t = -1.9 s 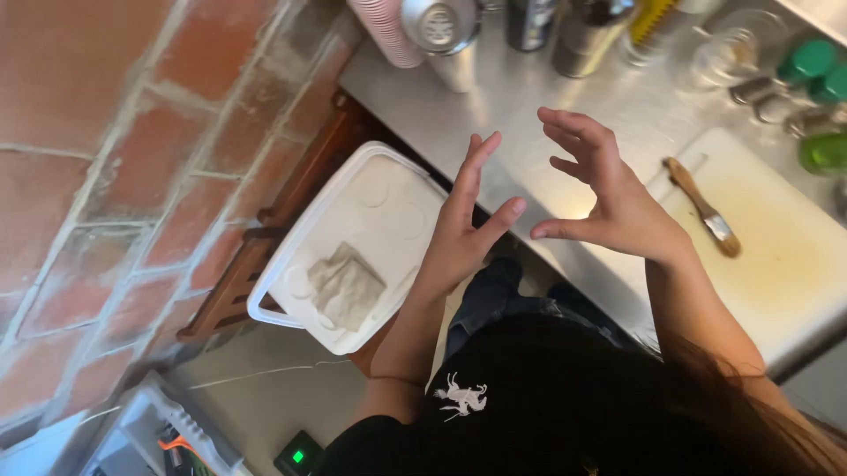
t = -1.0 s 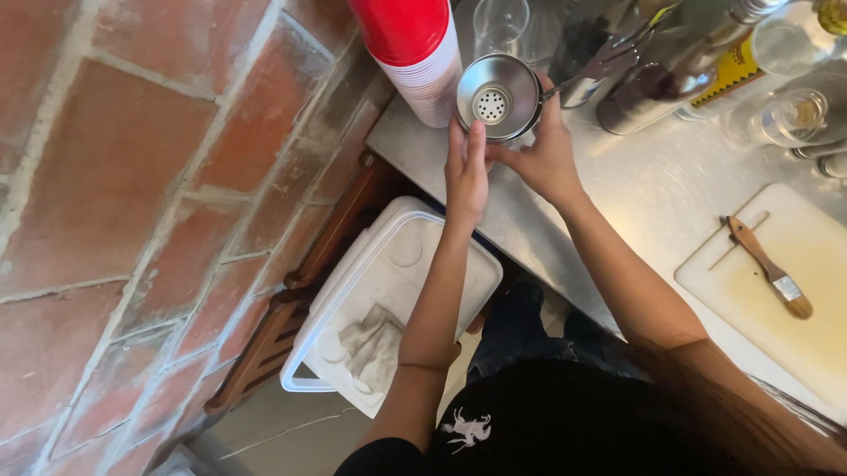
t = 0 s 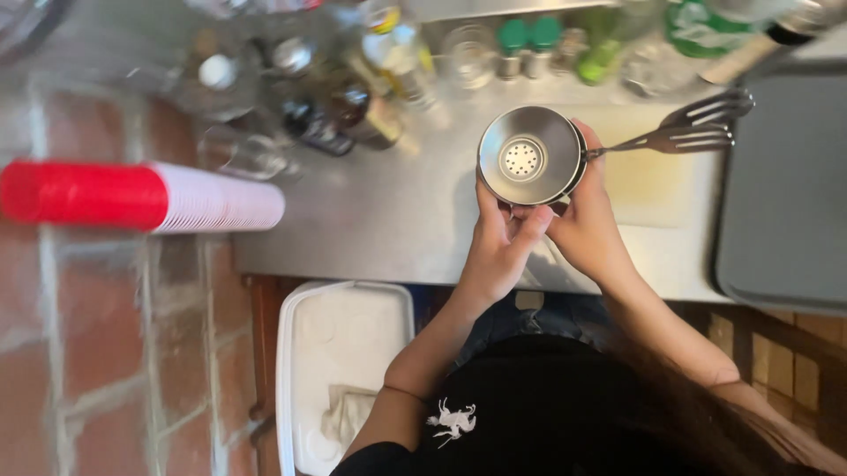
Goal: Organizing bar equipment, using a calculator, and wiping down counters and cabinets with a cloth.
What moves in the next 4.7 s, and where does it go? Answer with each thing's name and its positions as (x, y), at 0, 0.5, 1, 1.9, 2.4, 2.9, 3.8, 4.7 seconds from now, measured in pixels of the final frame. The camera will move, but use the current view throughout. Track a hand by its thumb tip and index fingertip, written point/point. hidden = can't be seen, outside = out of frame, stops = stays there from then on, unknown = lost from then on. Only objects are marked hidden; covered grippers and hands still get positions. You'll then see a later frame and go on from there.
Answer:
steel cocktail shaker with strainer top and bar spoons: (531, 159) outside outside outside outside outside outside outside
gray plastic serving tray: (787, 192) (787, 192) (787, 192) outside outside outside outside outside
left hand: (544, 212)/(504, 156) outside/(806, 103) (754, 204)/(729, 149) (768, 174)/(736, 119) (726, 197)/(723, 143) (739, 215)/(740, 153) outside outside/(806, 32)
right hand: (518, 211)/(561, 120) (771, 156)/outside outside outside outside (841, 98)/outside outside outside

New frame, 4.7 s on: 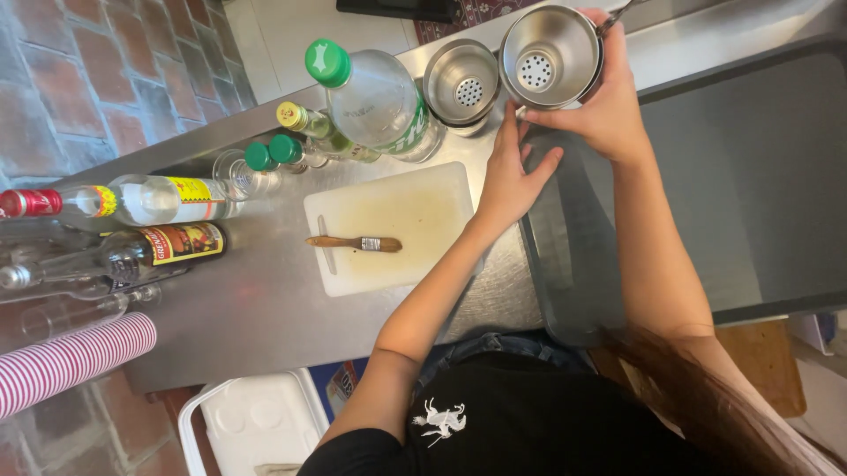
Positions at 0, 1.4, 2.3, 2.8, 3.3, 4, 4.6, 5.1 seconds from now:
gray plastic serving tray: (715, 198) (715, 198) (723, 222) (709, 203) (711, 224) (714, 213) (714, 205) (722, 209)
left hand: (560, 152)/(506, 98) (539, 286)/(508, 235) (580, 279)/(537, 233) (581, 298)/(551, 248) (542, 302)/(518, 256) (524, 228)/(532, 184) (572, 265)/(515, 232) (606, 265)/(571, 221)
right hand: (528, 115)/(580, 23) (634, 304)/(670, 242) (765, 332)/(815, 283) (706, 288)/(727, 283) (695, 319)/(711, 310) (684, 347)/(654, 333) (802, 313)/outside (782, 333)/(840, 322)

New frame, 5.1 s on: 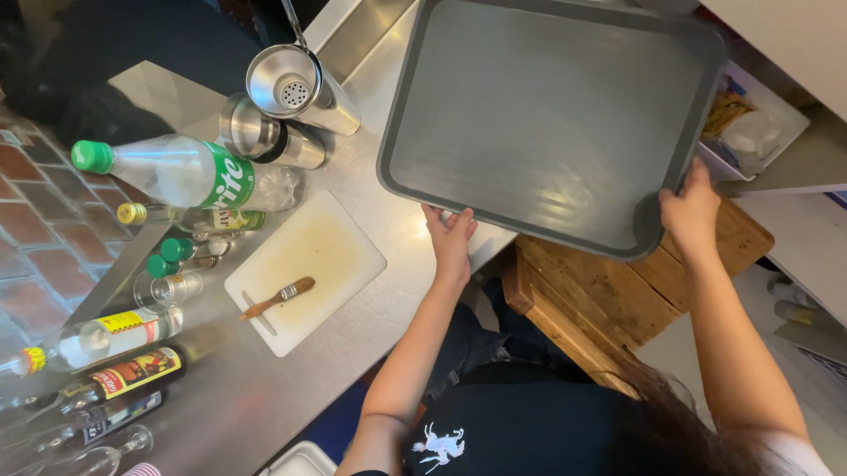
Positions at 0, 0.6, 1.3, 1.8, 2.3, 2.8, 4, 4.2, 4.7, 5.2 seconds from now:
gray plastic serving tray: (549, 119) (553, 102) (552, 79) (543, 88) stops
left hand: (469, 210)/(431, 193) (501, 210)/(454, 179) (484, 183)/(446, 153) (514, 202)/(486, 154) (505, 343)/(509, 273) (448, 460)/(463, 400) outside outside outside outside
right hand: (668, 188)/(703, 151) (612, 221)/(639, 200) (604, 193)/(636, 163) (582, 205)/(647, 142) (554, 330)/(579, 244) (492, 459)/(513, 395) outside outside outside outside

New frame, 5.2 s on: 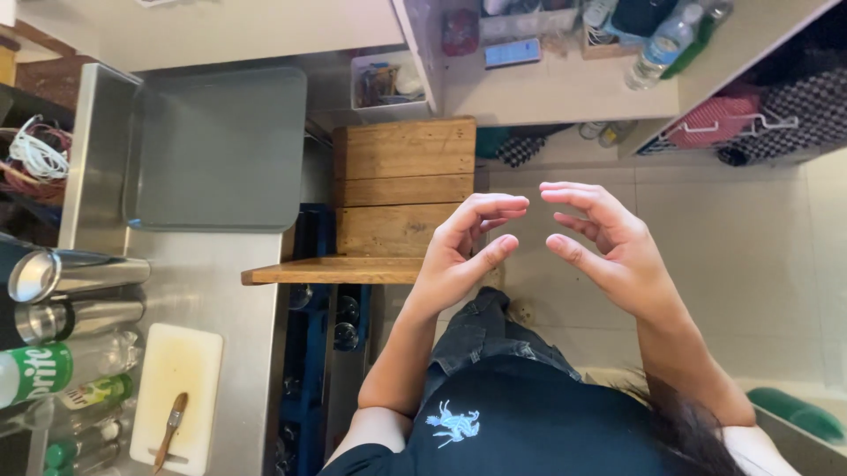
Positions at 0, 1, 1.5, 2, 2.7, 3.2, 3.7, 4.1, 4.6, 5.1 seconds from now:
left hand: (513, 243)/(519, 204) (367, 131)/(346, 92) outside outside outside outside outside outside outside outside
right hand: (554, 243)/(550, 197) (398, 96)/(355, 33) outside outside outside outside outside outside outside outside

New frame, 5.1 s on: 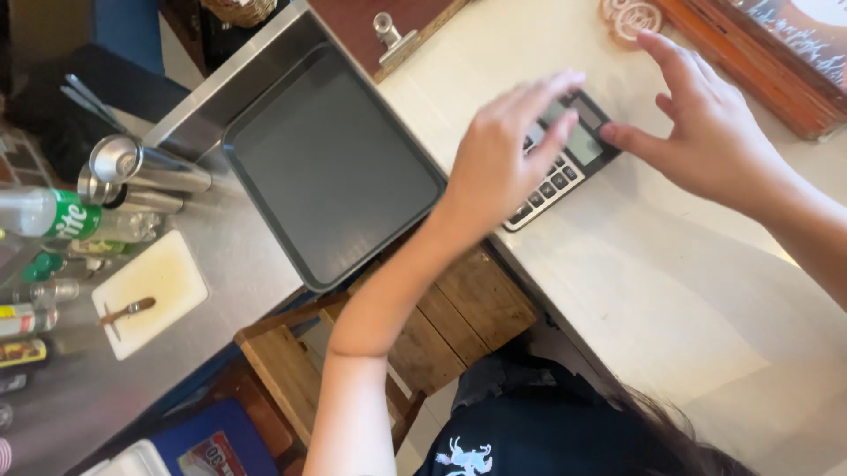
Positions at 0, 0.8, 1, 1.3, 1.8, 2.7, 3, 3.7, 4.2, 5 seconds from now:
orange correction tape dispenser: (631, 19) (631, 45) (638, 68) (635, 85) stops
left hand: (576, 120)/(579, 75) (598, 92)/(620, 50) (607, 107)/(624, 74) (609, 124)/(617, 92) outside outside outside (495, 40)/(479, 22) outside outside
right hand: (600, 135)/(642, 29) (627, 121)/(626, 65) (632, 143)/(633, 88) (630, 156)/(627, 110) outside (621, 10)/outside outside (623, 5)/outside (618, 20)/(618, 11) outside

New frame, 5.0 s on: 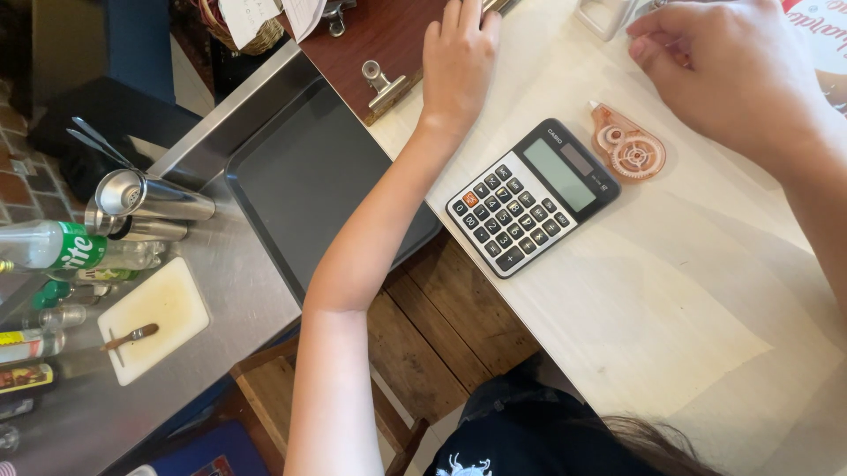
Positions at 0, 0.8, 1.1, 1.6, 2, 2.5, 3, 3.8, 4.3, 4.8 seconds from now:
left hand: (481, 33)/(485, 25) (517, 326)/(495, 270) (490, 464)/(438, 402) outside outside outside outside outside outside outside
right hand: (639, 41)/(644, 35) (540, 318)/(512, 225) (546, 450)/(469, 362) outside outside outside outside outside outside outside

